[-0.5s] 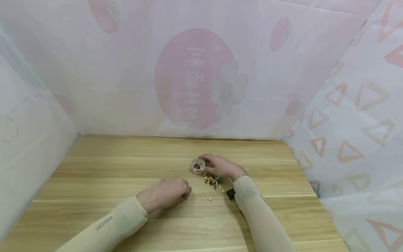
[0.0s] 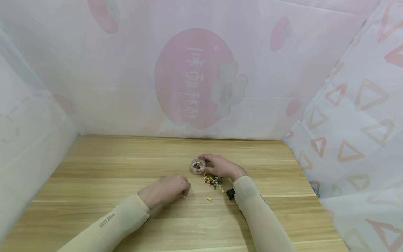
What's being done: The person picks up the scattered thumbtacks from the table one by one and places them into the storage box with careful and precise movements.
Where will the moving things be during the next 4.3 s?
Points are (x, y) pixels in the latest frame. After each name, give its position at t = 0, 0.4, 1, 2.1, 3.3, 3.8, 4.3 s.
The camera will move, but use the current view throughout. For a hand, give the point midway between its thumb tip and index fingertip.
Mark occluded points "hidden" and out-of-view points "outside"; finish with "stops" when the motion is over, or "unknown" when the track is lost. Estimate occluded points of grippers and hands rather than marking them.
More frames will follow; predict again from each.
yellow thumbtack: (184, 197) (187, 181) hidden hidden hidden hidden hidden
left hand: (179, 195) (183, 179) (189, 163) (196, 181) (204, 200) (199, 194) (196, 175)

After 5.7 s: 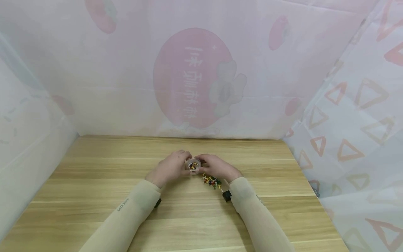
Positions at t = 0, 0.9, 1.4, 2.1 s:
small round clear storage box: (193, 166) (190, 170) (187, 172) (187, 172)
left hand: (187, 166) (187, 170) (184, 174) (184, 174)
right hand: (190, 164) (207, 162) (215, 172) (216, 175)

